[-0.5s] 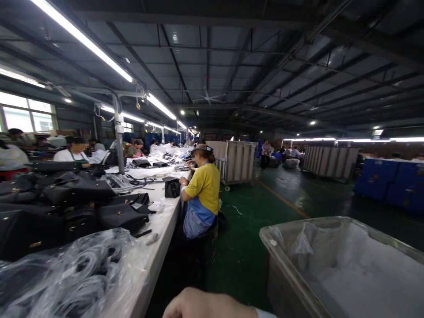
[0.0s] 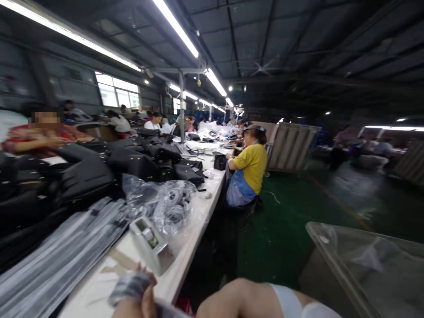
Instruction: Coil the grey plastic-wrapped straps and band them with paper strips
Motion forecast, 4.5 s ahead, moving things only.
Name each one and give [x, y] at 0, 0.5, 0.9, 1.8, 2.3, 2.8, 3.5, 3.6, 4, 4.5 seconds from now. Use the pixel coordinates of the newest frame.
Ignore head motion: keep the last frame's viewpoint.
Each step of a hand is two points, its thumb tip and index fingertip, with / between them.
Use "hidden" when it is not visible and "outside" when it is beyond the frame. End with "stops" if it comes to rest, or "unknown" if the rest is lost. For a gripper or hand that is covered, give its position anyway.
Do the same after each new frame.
grey plastic-wrapped strap: hidden [174, 282] [198, 263] [189, 257] [206, 252] outside outside outside outside outside
tan and white paper strip: [133, 287] [133, 287] [133, 287] [133, 287] [133, 287] [133, 287] [127, 289] [130, 290] outside outside

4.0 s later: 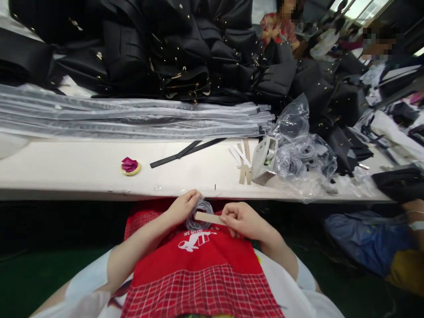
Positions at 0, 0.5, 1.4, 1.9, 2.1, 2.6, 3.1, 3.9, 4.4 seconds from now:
grey plastic-wrapped strap: [200, 215] [201, 216] [204, 218] [214, 220] [213, 219] [209, 212] [209, 218] [213, 233] [212, 199]
tan and white paper strip: [209, 218] [205, 214] [211, 211] [213, 209] [212, 206] [209, 202] [214, 202] [215, 222] [216, 191]
left hand: [203, 194]/[204, 200] [199, 199]/[203, 198] [206, 201]/[210, 204] [217, 207]/[213, 219] [216, 205]/[213, 217] [211, 202]/[207, 214] [221, 198]/[214, 208] [216, 211]/[216, 210] [225, 200]/[225, 196]
right hand: [221, 214]/[224, 221] [206, 213]/[209, 218] [210, 208]/[208, 208] [210, 199]/[213, 208] [210, 202]/[213, 207] [213, 194]/[213, 199] [219, 190]/[218, 195] [215, 218]/[217, 217] [225, 199]/[216, 193]

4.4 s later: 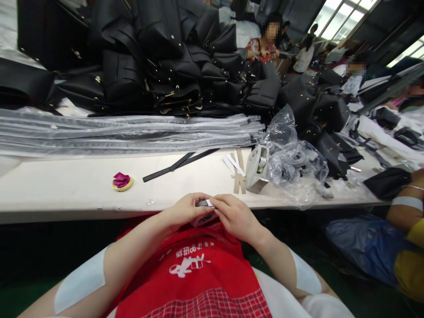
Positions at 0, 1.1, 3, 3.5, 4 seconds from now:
grey plastic-wrapped strap: [204, 211] [216, 207] [210, 202] [268, 182] [324, 165]
tan and white paper strip: [209, 203] [214, 205] [207, 205] [265, 188] hidden
left hand: [216, 211]/[217, 207] [220, 202]/[219, 199] [207, 200]/[209, 195] unknown
right hand: [218, 211]/[209, 205] [267, 174]/[264, 178] [208, 210]/[207, 213] [261, 187]/[265, 182] [312, 174]/[309, 173]

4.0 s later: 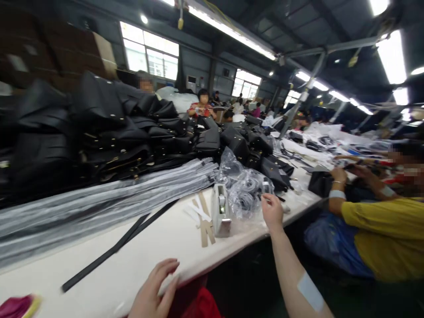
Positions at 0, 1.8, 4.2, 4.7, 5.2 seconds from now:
grey plastic-wrapped strap: hidden [269, 256] hidden hidden [203, 262]
left hand: [173, 269]/[176, 261] [166, 285]/[181, 268] unknown

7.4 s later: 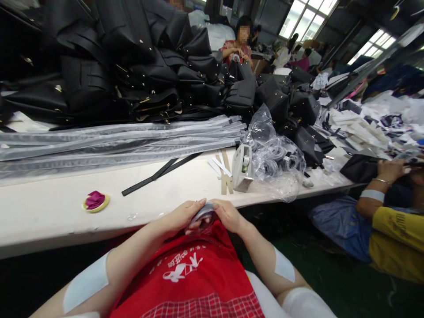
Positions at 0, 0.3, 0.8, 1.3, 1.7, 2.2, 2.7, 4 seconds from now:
grey plastic-wrapped strap: [203, 213] [201, 224] [203, 237] [203, 238] [203, 238] [202, 238] [197, 240] [198, 240]
tan and white paper strip: hidden hidden hidden hidden hidden hidden [223, 166] [203, 228]
white paper strip: hidden hidden hidden hidden [203, 181] [204, 179] [206, 190] [206, 190]
left hand: [207, 201]/[208, 224] [200, 202]/[204, 217] [207, 219]/[208, 228] unknown
right hand: [214, 205]/[207, 207] [204, 213]/[203, 219] [218, 175]/[218, 174] [220, 174]/[216, 175] [213, 186]/[213, 186] [214, 183]/[214, 186] [224, 178]/[223, 170] [204, 229]/[204, 230]

